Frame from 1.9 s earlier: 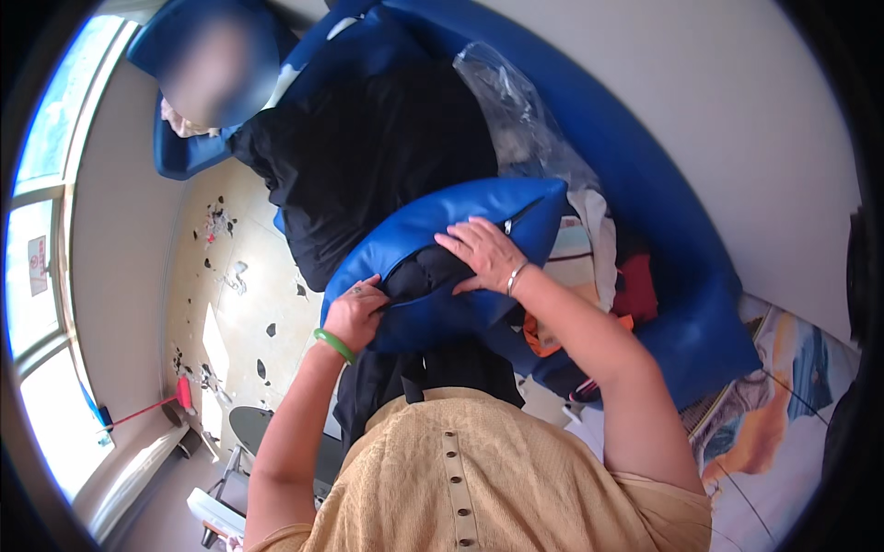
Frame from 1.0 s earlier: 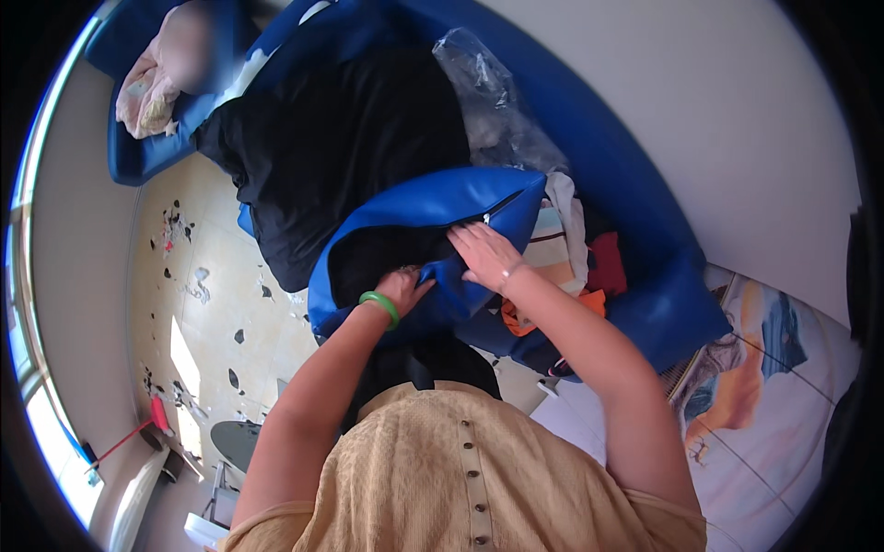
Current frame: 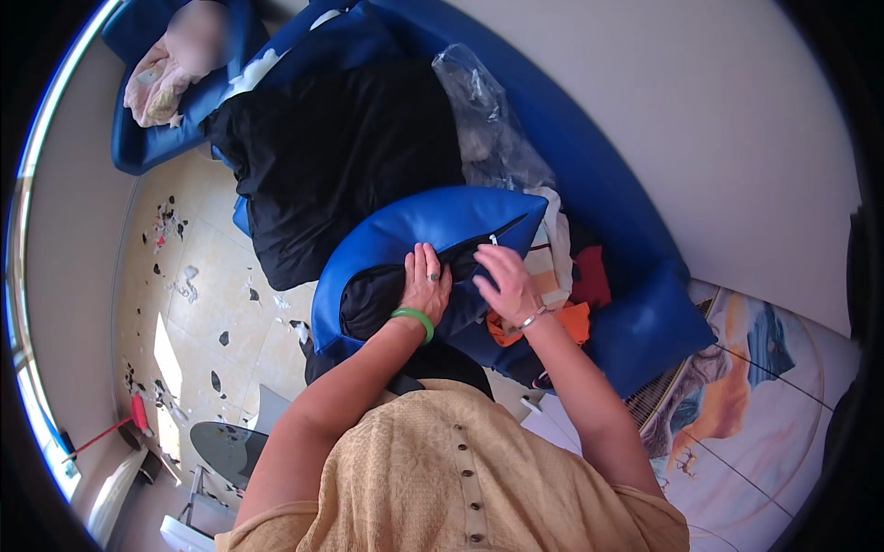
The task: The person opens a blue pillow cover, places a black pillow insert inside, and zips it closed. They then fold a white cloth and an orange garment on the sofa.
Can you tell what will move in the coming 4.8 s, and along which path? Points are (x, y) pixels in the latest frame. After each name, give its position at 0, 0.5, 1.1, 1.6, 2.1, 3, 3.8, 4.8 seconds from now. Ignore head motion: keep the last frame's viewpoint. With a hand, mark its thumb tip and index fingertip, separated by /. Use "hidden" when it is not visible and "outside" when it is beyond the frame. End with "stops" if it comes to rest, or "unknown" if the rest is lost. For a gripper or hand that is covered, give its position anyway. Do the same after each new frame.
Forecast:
blue zippered pillow cover: (425, 248) (425, 247) (426, 247) (423, 248) (436, 241) (439, 270) (434, 283) (455, 271)
black pillow insert: (384, 293) (383, 291) (384, 291) (376, 293) (375, 289) (409, 303) (391, 318) (403, 339)
left hand: (442, 285)/(444, 261) (436, 283)/(431, 272) (439, 284)/(435, 270) (435, 280)/(431, 273) (453, 301)/(450, 265) (404, 274)/(392, 245) (392, 306)/(387, 294) (427, 293)/(423, 286)
right hand: (478, 277)/(483, 255) (489, 233)/(496, 235) (501, 229)/(508, 228) (481, 238)/(487, 237) (469, 262)/(491, 268) (446, 316)/(438, 326) (425, 294)/(427, 293) (422, 314)/(433, 322)

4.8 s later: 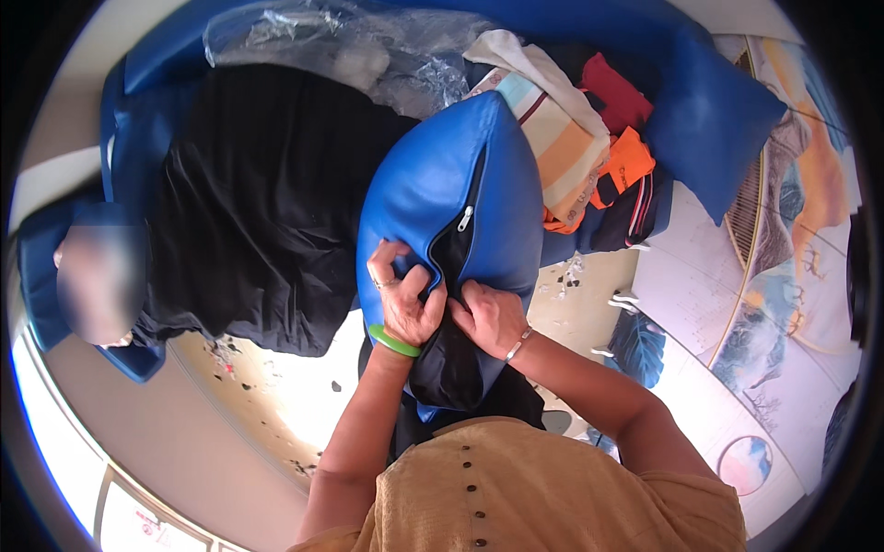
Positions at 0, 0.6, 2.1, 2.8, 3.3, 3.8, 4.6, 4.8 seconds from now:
blue zippered pillow cover: (450, 228) (437, 223) (430, 232) (433, 233) (431, 243) (429, 242) (447, 253) (445, 254)
black pillow insert: (449, 352) (440, 349) (443, 363) (443, 367) (440, 372) (420, 298) (447, 319) (442, 314)
left hand: (436, 284)/(426, 283) (440, 225)/(407, 209) (464, 238)/(439, 234) (457, 248)/(431, 239) (452, 272)/(417, 250) (406, 348)/(369, 336) (408, 337)/(401, 334) (409, 334)/(399, 344)
right hand: (452, 301)/(470, 300) (445, 291)/(463, 295) (471, 219)/(473, 193) (462, 258)/(465, 257) (457, 274)/(462, 268) (438, 353)/(426, 333) (432, 424)/(426, 378) (431, 412)/(443, 380)

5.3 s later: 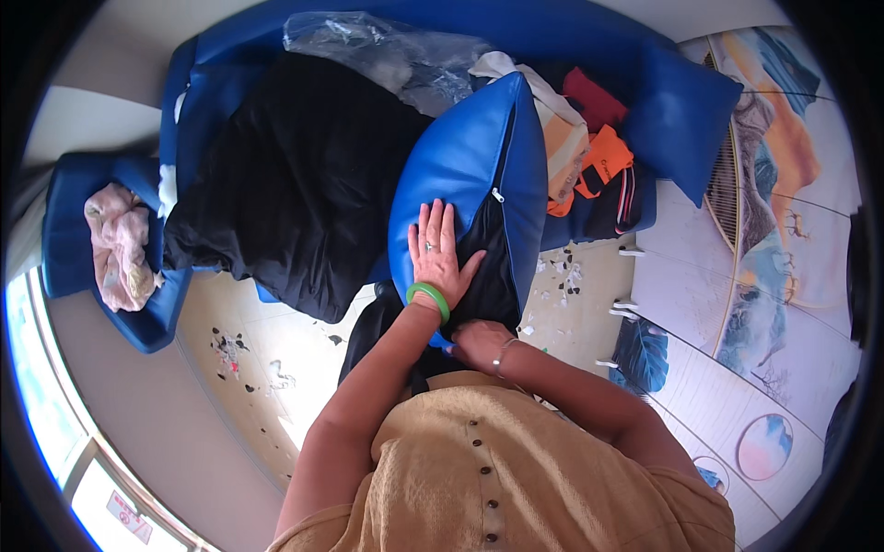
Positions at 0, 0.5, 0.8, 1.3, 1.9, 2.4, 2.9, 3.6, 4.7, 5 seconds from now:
blue zippered pillow cover: (470, 193) (472, 197) (468, 190) (454, 186) (451, 189) (451, 197) (455, 199) (444, 195) (450, 205) (449, 206)
black pillow insert: (486, 269) (494, 278) (482, 296) (455, 238) (458, 237) (465, 234) (471, 244) (461, 222) (464, 270) (469, 252)
left hand: (478, 250)/(447, 204) (488, 280)/(497, 246) (486, 260)/(493, 228) (447, 250)/(441, 233) (453, 249)/(420, 214) (477, 252)/(422, 219) (482, 255)/(449, 218) unknown
right hand: (450, 351)/(460, 345) (513, 285)/(522, 285) (490, 276)/(498, 275) (462, 292)/(476, 282) (457, 290)/(467, 283) (483, 298)/(479, 283) (473, 232)/(467, 223) (481, 185)/(480, 179) (473, 223)/(474, 220) (479, 212)/(480, 211)

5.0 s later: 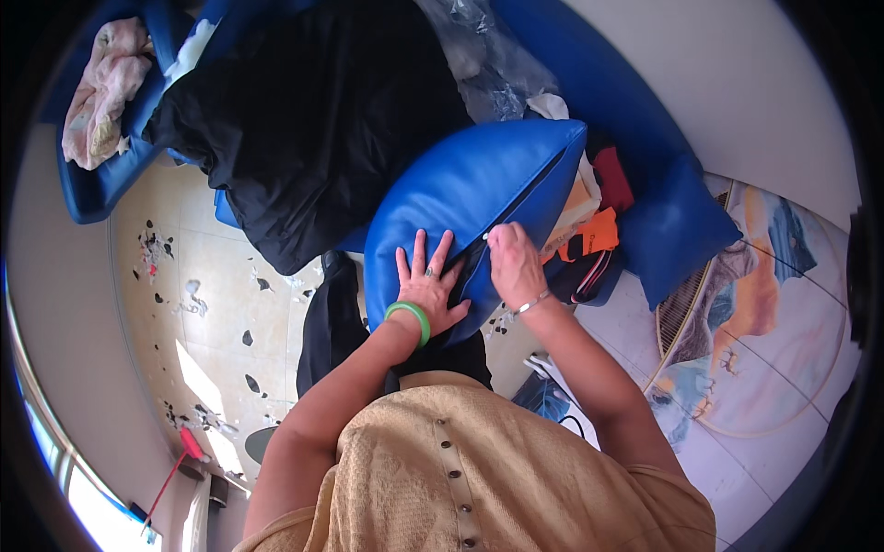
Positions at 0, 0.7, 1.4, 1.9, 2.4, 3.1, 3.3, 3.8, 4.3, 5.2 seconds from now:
black pillow insert: (466, 269) (458, 282) (460, 272) (452, 281) (439, 287) (447, 280) (448, 279) (454, 274) (454, 274) (419, 305)
left hand: (468, 304)/(461, 258) (462, 315)/(455, 272) (454, 311)/(449, 267) (458, 309)/(449, 265) (431, 274)/(406, 248) (446, 276)/(426, 275) (454, 287)/(429, 275) (447, 291)/(432, 280) (446, 292)/(431, 281) (419, 305)/(396, 265)
right hand: (496, 239)/(496, 238) (476, 253)/(482, 253) (491, 235)/(495, 236) (472, 256)/(476, 256) (466, 265)/(481, 274) (449, 255)/(452, 255) (451, 258)/(455, 264) (471, 258)/(480, 246) (478, 253)/(480, 251) (446, 277)/(451, 279)

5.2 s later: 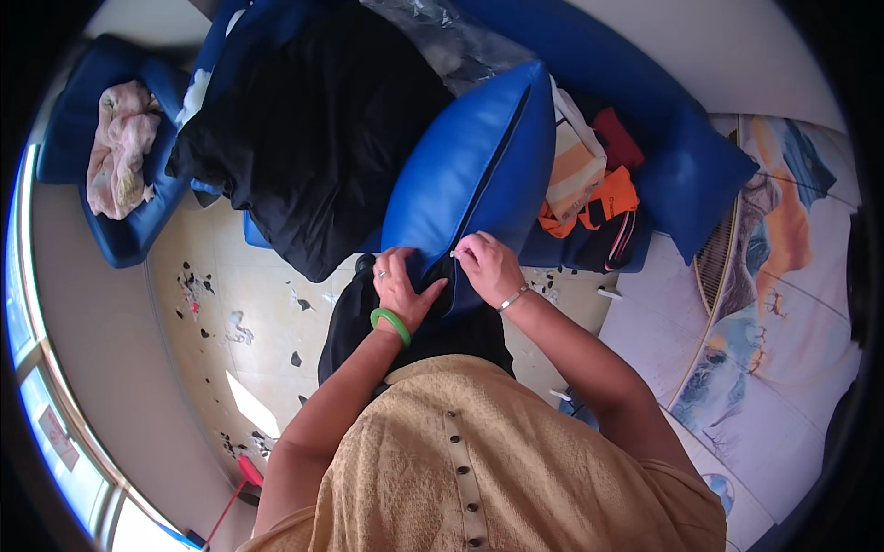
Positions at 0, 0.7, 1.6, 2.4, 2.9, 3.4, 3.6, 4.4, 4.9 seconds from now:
blue zippered pillow cover: (470, 186) (480, 203) (473, 207) (474, 206) (446, 187) (481, 170) (594, 119) (677, 96) (655, 88)
black pillow insert: (438, 283) (427, 280) (431, 293) hidden hidden (437, 152) (563, 130) hidden hidden
left hand: (440, 285)/(410, 249) (430, 290)/(407, 242) (430, 305)/(421, 252) (433, 267)/(390, 207) (378, 165)/(365, 157) (417, 133)/(430, 159) (534, 52)/(521, 74) (549, 75)/(538, 67) (286, 116)/(246, 80)
right hand: (458, 250)/(464, 252) (444, 259)/(447, 262) (439, 287)/(443, 285) (492, 219)/(529, 213) (490, 200)/(506, 203) (469, 223)/(457, 225) (541, 188)/(527, 185) (627, 141)/(650, 147) (564, 164)/(572, 165)

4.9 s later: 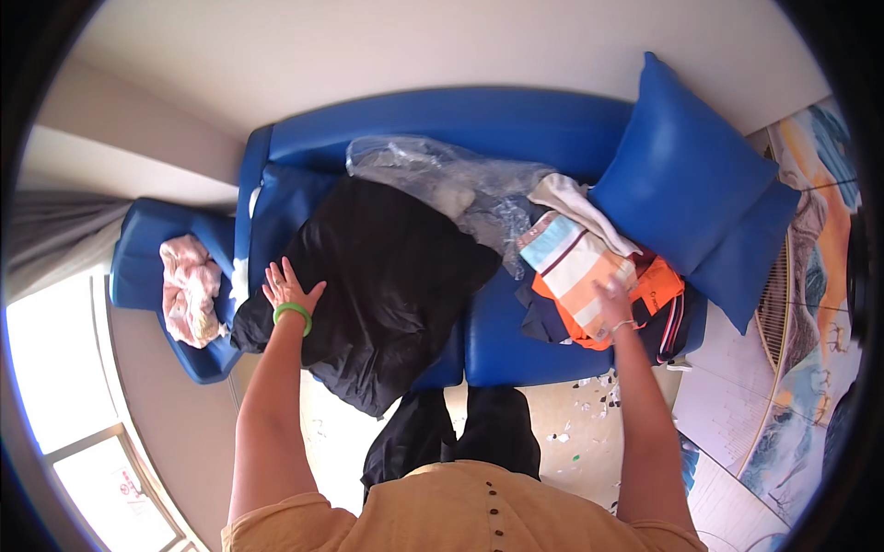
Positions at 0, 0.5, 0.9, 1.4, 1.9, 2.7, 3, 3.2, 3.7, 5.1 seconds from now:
large black pillow insert: (373, 290) (415, 275) (457, 361) (491, 339) (645, 314) (629, 379) (511, 327) (511, 333) (521, 315) (559, 295)
large blue pillow cover: (283, 207) (283, 207) (283, 207) (359, 257) (325, 340) (329, 308) (353, 293) (355, 296) (375, 280) (390, 287)
white stuffing wad: (240, 280) (240, 280) (240, 280) (240, 280) (240, 280) (409, 311) (432, 287) stops
left hand: (329, 283)/(287, 253) (395, 372)/(383, 347) (453, 434)/(459, 407) (322, 300)/(316, 293) (267, 330)/(276, 327) (318, 344)/(337, 354) (404, 328)/(414, 326) (395, 336)/(407, 331) (448, 309)/(439, 314) (458, 323)/(446, 319)
right hand: (598, 284)/(611, 277) (451, 291)/(463, 285) (487, 351)/(507, 321) (588, 340)/(577, 317) (747, 399)/(744, 369) (671, 445)/(669, 417) (493, 436)/(486, 418) (482, 410)/(482, 395) (525, 291)/(526, 276) (612, 283)/(613, 269)

